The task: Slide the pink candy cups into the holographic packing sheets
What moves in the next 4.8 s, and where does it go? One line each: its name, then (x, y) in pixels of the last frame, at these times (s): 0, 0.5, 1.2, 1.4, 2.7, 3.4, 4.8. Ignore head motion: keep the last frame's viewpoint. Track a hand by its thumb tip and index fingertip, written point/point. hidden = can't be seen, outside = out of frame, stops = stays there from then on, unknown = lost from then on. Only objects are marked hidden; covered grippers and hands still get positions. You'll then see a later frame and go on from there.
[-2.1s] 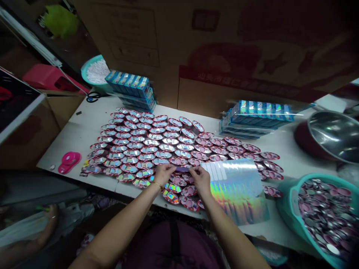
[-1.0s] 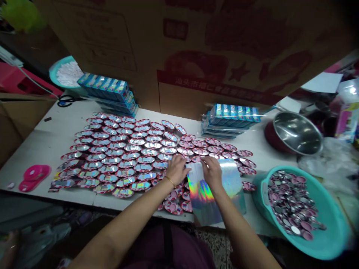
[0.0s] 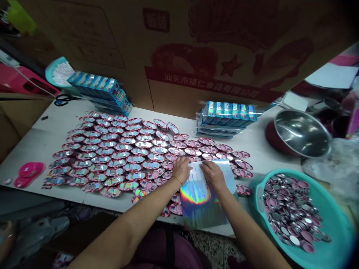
holographic sticker strip: hidden (201, 176) (152, 179) (155, 174) (152, 176) hidden hidden
left hand: (192, 168)/(191, 164) (189, 165)/(190, 165) (148, 179)/(147, 175) (149, 177)/(150, 171) (146, 186)/(149, 177) (195, 170)/(191, 163) (135, 197)/(136, 192)
right hand: (203, 169)/(199, 166) (204, 177)/(206, 181) (158, 174)/(159, 176) (161, 172)/(161, 174) (164, 178)/(158, 171) (207, 165)/(203, 160) (152, 197)/(153, 198)

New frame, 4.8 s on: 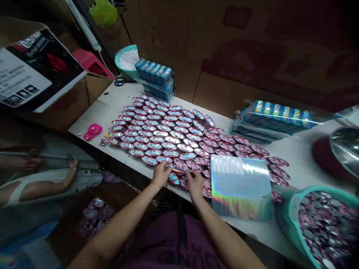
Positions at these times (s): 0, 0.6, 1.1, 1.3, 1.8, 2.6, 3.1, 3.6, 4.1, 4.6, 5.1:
holographic sticker strip: (178, 170) (181, 164) (183, 164) hidden hidden hidden hidden hidden hidden hidden hidden
holographic sticker strip: hidden hidden hidden hidden hidden (202, 172) (196, 170) (195, 165) (196, 165) hidden hidden
left hand: (172, 167)/(172, 164) (174, 159)/(176, 156) (177, 159)/(176, 154) (202, 159)/(201, 153) (233, 160)/(230, 155) (196, 171)/(194, 169) (194, 166)/(192, 169) (191, 161)/(191, 161) (190, 161)/(187, 157) (240, 162)/(237, 155) (240, 159)/(238, 158)
right hand: (187, 171)/(186, 173) (188, 168)/(189, 169) (188, 166)/(189, 164) (217, 164)/(215, 164) (247, 163)/(242, 157) (209, 174)/(207, 176) (203, 174)/(203, 175) (202, 168)/(200, 169) (199, 166)/(202, 168) (257, 161)/(253, 156) (265, 168)/(260, 167)

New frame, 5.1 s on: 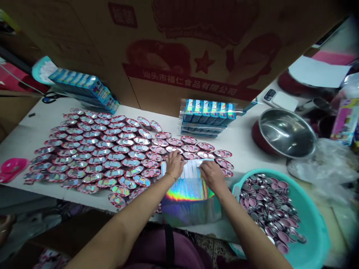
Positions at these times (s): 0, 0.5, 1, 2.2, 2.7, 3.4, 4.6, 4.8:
holographic sticker strip: hidden hidden hidden hidden (184, 145) (163, 136) hidden hidden
left hand: (186, 163)/(184, 162) (186, 144)/(184, 143) (184, 137)/(184, 132) (199, 159)/(196, 159) (177, 142)/(178, 145) (158, 134)/(157, 130) (193, 160)/(190, 158) (193, 158)/(190, 158)
right hand: (203, 169)/(200, 168) (197, 145)/(197, 147) (196, 140)/(195, 142) (208, 167)/(204, 165) (190, 144)/(190, 146) (170, 134)/(168, 136) (208, 164)/(205, 159) (211, 169)/(206, 165)

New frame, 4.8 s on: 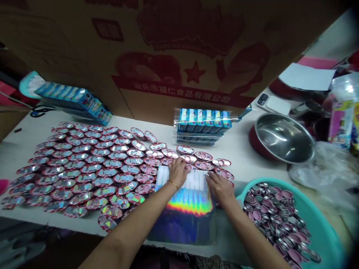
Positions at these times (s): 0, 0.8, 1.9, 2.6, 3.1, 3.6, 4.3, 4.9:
holographic sticker sheet: (183, 206) (175, 211) (175, 211) (182, 207) (181, 208) (178, 211) (175, 211) (175, 211)
holographic sticker strip: hidden (163, 161) (155, 155) hidden hidden hidden hidden hidden
holographic sticker strip: hidden hidden hidden hidden hidden (200, 167) (171, 161) (168, 155)
left hand: (190, 171)/(187, 170) (156, 160)/(155, 158) (146, 152)/(146, 145) (192, 176)/(190, 171) (192, 176)/(189, 172) (180, 166)/(184, 166) (168, 158)/(167, 158) (165, 151)/(166, 155)
right hand: (210, 182)/(205, 177) (167, 159)/(169, 161) (167, 152)/(168, 153) (213, 179)/(210, 174) (213, 184)/(208, 176) (204, 167)/(204, 169) (175, 162)/(177, 162) (172, 157)/(174, 157)

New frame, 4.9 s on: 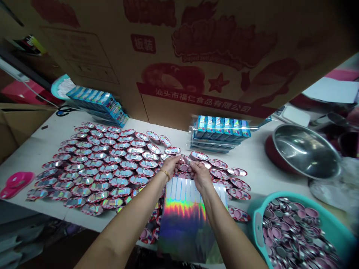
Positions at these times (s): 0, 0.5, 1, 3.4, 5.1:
left hand: (183, 156)/(183, 160) (179, 155)/(179, 157) (179, 154)/(179, 156) outside unknown

